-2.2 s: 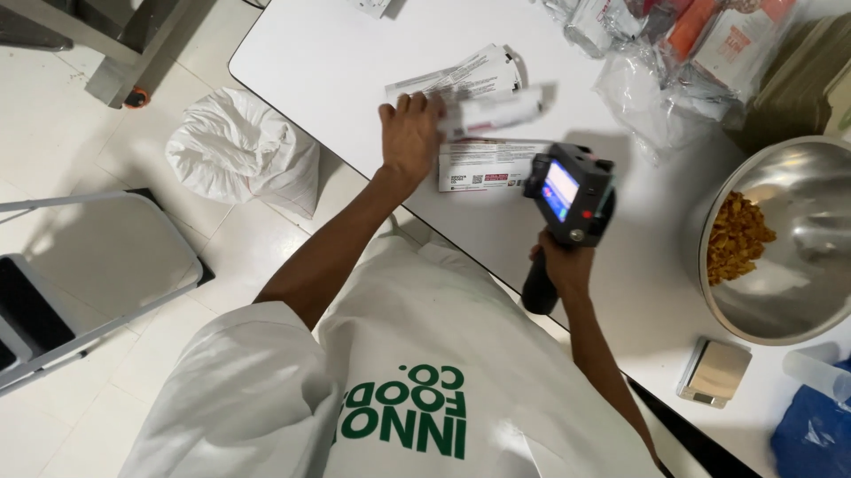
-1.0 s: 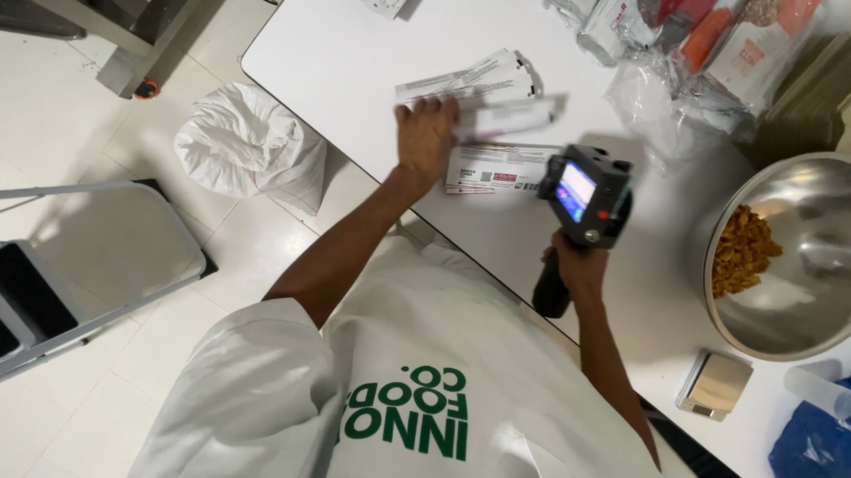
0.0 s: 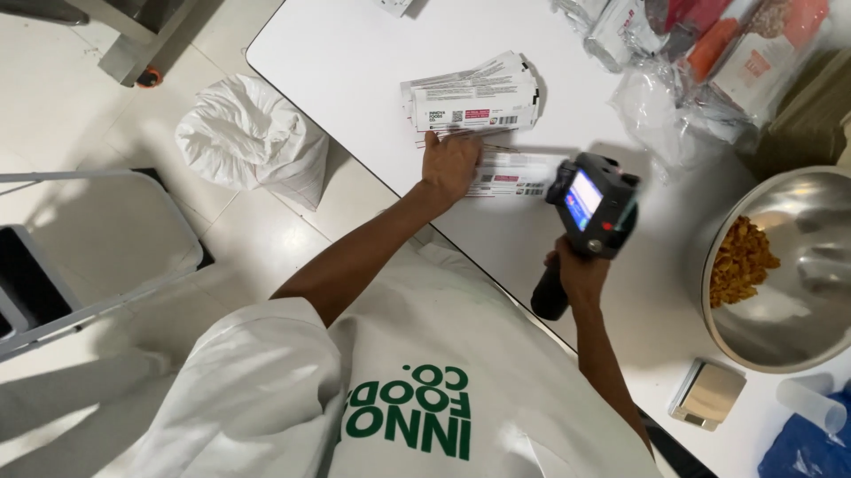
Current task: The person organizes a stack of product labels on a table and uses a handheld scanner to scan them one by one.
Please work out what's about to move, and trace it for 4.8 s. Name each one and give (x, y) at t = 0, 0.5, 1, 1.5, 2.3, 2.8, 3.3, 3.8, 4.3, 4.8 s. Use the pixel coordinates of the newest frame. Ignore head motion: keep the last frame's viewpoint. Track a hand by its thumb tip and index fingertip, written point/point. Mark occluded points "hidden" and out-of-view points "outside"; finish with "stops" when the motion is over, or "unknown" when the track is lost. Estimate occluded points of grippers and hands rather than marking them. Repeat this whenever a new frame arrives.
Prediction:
black handheld scanner: (588, 219) (568, 216) (543, 208) (567, 210) (590, 216) (578, 212) (566, 209) (544, 208) stops
white printed label: (508, 174) (474, 114) hidden hidden hidden hidden hidden hidden hidden hidden
white printed label: hidden hidden (492, 169) (483, 115) hidden hidden hidden hidden hidden hidden
white printed label: hidden hidden hidden hidden (514, 161) (480, 107) hidden hidden hidden hidden
white printed label: hidden hidden hidden hidden hidden (506, 171) (473, 119) hidden hidden hidden
left hand: (467, 173)/(472, 161) (469, 180)/(471, 155) (479, 167)/(473, 140) (459, 143)/(464, 108) (472, 167)/(473, 160) (471, 172)/(474, 162) (466, 174)/(471, 164) (472, 177)/(473, 149) (471, 179)/(473, 156) (478, 168)/(474, 149)
right hand: (541, 240)/(558, 240) (537, 243)/(540, 248) (512, 238)/(519, 244) (529, 237)/(536, 245) (545, 242)/(553, 247) (538, 240)/(547, 247) (538, 239)/(543, 247) (521, 238)/(523, 249) (515, 238)/(517, 245) (513, 236)/(520, 242)

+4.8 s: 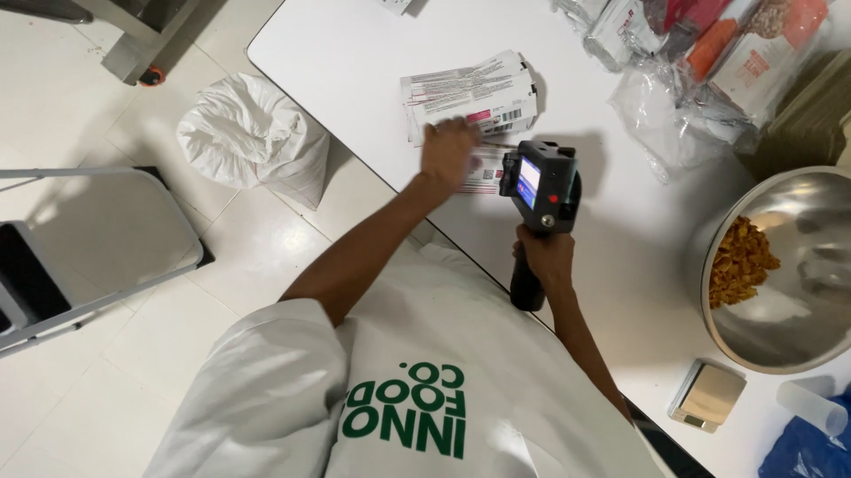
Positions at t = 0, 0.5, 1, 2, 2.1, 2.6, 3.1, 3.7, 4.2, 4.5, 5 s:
black handheld scanner: (541, 202) (551, 205) (566, 209) (589, 223) (567, 217) (588, 213) (580, 210) (584, 216) (550, 205) (588, 216) (560, 205)
white printed label: hidden (491, 168) (487, 122) hidden hidden hidden hidden hidden hidden hidden hidden
white printed label: hidden hidden hidden (510, 140) (488, 114) hidden hidden hidden hidden hidden hidden
white printed label: hidden hidden hidden hidden (505, 169) (511, 165) (480, 116) hidden hidden hidden hidden
white printed label: hidden hidden hidden hidden hidden hidden hidden hidden (499, 173) (515, 155) (480, 120)
left hand: (476, 165)/(473, 146) (465, 159)/(467, 137) (448, 143)/(453, 123) (462, 140)/(468, 134) (453, 119)/(457, 80) (476, 168)/(478, 162) (471, 178)/(475, 163) (466, 175)/(471, 168) (471, 172)/(476, 152) (478, 170)/(480, 158) (472, 178)/(472, 167)
right hand: (510, 232)/(518, 238) (518, 236)/(527, 244) (530, 237)/(538, 243) (543, 244)/(557, 247) (543, 243)/(546, 245) (543, 239)/(556, 239) (544, 239)/(553, 248) (545, 242)/(555, 248) (525, 238)/(528, 245) (552, 236)/(549, 249) (535, 237)/(538, 248)

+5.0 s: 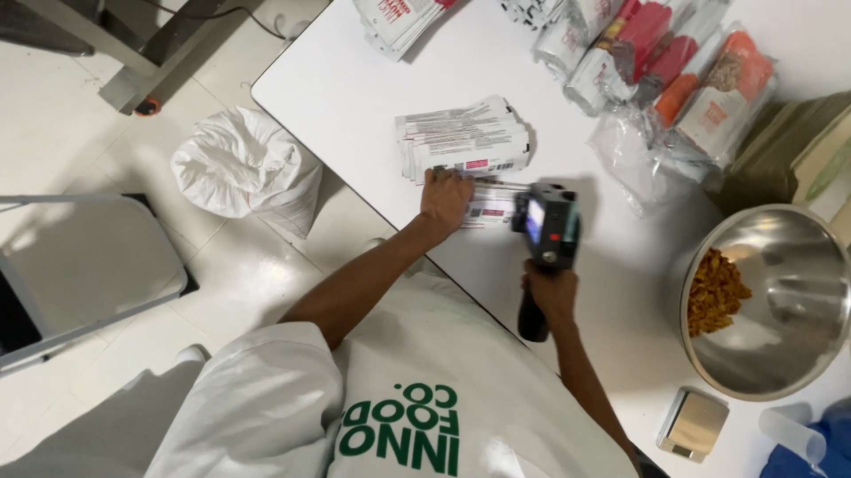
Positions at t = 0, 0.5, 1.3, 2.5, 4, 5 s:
black handheld scanner: (547, 236) (524, 238) (553, 240) (537, 239) (537, 236) (557, 241)
left hand: (463, 209)/(463, 199) (461, 210)/(463, 189) (457, 205)/(462, 186) (456, 211)/(464, 197) (449, 168)/(450, 146) (457, 212)/(461, 205)
right hand: (524, 267)/(527, 278) (503, 268)/(504, 278) (527, 270)/(532, 276) (511, 271)/(519, 276) (512, 267)/(514, 263) (529, 271)/(532, 279)

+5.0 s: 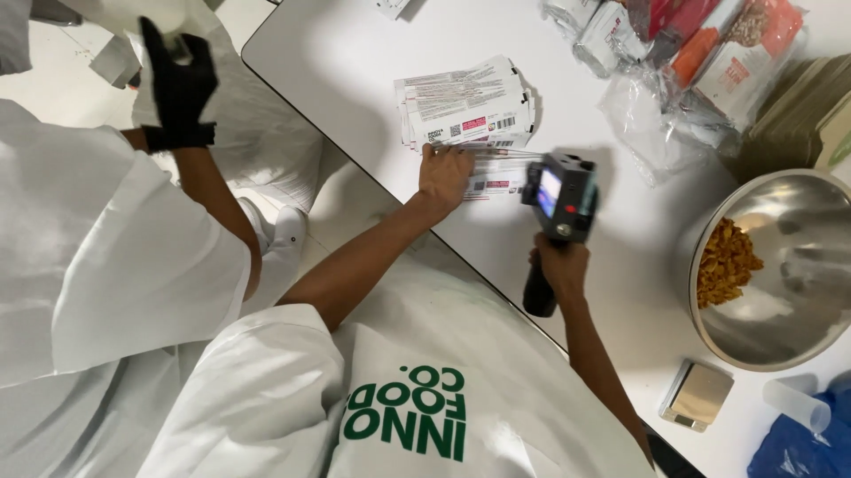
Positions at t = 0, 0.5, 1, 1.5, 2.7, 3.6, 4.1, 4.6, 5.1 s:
black handheld scanner: (561, 210) (528, 206) (540, 209) (562, 216) (560, 214) (586, 228) (569, 224) (579, 226) (528, 206)
white printed label: hidden hidden hidden hidden hidden (486, 105) (470, 117) hidden hidden
white printed label: hidden hidden hidden hidden hidden hidden hidden (511, 177) (466, 119)
left hand: (458, 181)/(462, 174) (464, 178)/(467, 154) (468, 184)/(472, 156) (445, 153)/(452, 138) (447, 148)/(452, 134) (440, 117)/(450, 97) (479, 197)/(488, 156) (477, 180)/(478, 174) (464, 177)/(470, 157)
right hand: (531, 241)/(535, 249) (507, 236)/(509, 243) (511, 243)/(517, 247) (533, 243)/(535, 254) (529, 240)/(531, 253) (546, 255)/(559, 248) (525, 253)/(539, 253) (530, 251)/(545, 250) (502, 243)/(509, 246)

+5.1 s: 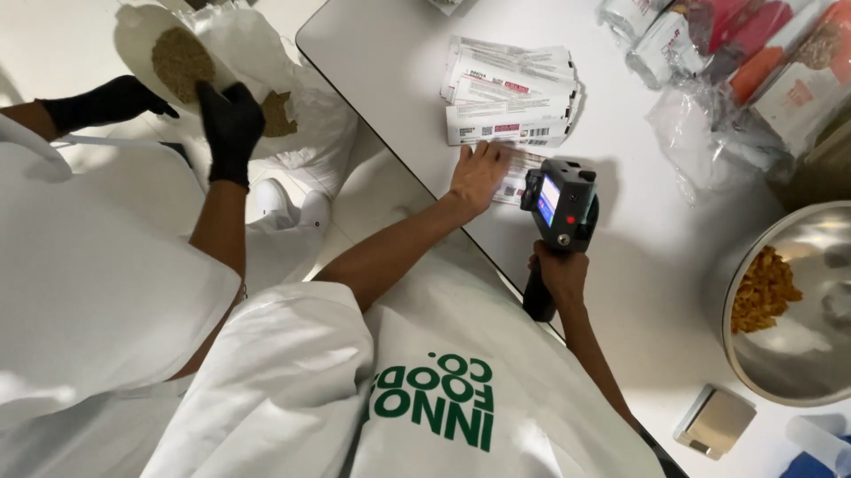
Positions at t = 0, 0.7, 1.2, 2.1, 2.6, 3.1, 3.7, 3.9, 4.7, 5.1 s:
black handheld scanner: (560, 218) (572, 221) (559, 226) (613, 242) (552, 207) (634, 228) (608, 235) (582, 232) (563, 223) (573, 229)
white printed label: hidden hidden hidden (526, 190) (499, 131) hidden hidden hidden hidden hidden
white printed label: hidden hidden hidden hidden hidden (535, 164) (503, 136) hidden hidden hidden
white printed label: hidden hidden hidden hidden hidden hidden (531, 188) (509, 136) hidden hidden
left hand: (497, 183)/(505, 163) (492, 185)/(501, 170) (498, 180)/(508, 164) (484, 180)/(493, 175) (497, 187)/(500, 169) (496, 166)/(503, 159) (496, 182)/(503, 177) (488, 170)/(497, 148) (491, 189)/(499, 173) (495, 179)/(502, 154)
right hand: (530, 252)/(536, 255) (539, 253)/(544, 258) (528, 255)/(535, 259) (560, 258)/(572, 262) (523, 242)/(531, 243) (583, 249)/(596, 249) (564, 261)/(571, 268) (546, 259)/(553, 265) (534, 257)/(540, 263) (539, 257)/(546, 264)

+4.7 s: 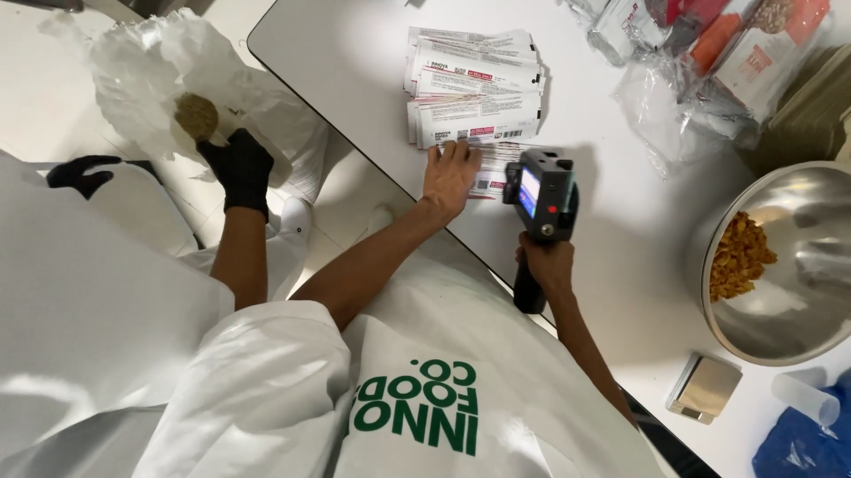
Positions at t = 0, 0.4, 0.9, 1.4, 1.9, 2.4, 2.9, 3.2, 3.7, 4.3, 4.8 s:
black handheld scanner: (541, 207) (552, 212) (535, 213) (550, 213) (581, 218) (592, 220) (575, 213) (552, 210) (573, 220) (589, 230) (595, 229)
white printed label: hidden hidden hidden hidden (499, 139) (475, 128) hidden hidden hidden hidden hidden
white printed label: hidden hidden hidden hidden (508, 178) (509, 179) (482, 125) hidden hidden hidden hidden
white printed label: hidden hidden hidden hidden hidden hidden hidden hidden (487, 131) (473, 68) (470, 69)
left hand: (468, 178)/(474, 161) (470, 169)/(475, 143) (469, 171)/(472, 166) (464, 162)/(468, 145) (456, 163)/(463, 154) (465, 179)/(472, 169) (467, 181)/(478, 172) (463, 166)/(473, 150) (450, 142)/(455, 131) (459, 121)/(457, 92) (469, 142)/(472, 132)
right hand: (515, 243)/(523, 249) (521, 244)/(528, 249) (514, 243)/(516, 252) (522, 245)/(530, 250) (541, 243)/(546, 252) (545, 244)/(557, 249) (542, 242)/(549, 247) (524, 242)/(532, 246) (542, 247)/(541, 256) (558, 256)/(561, 251) (560, 253)/(562, 248)

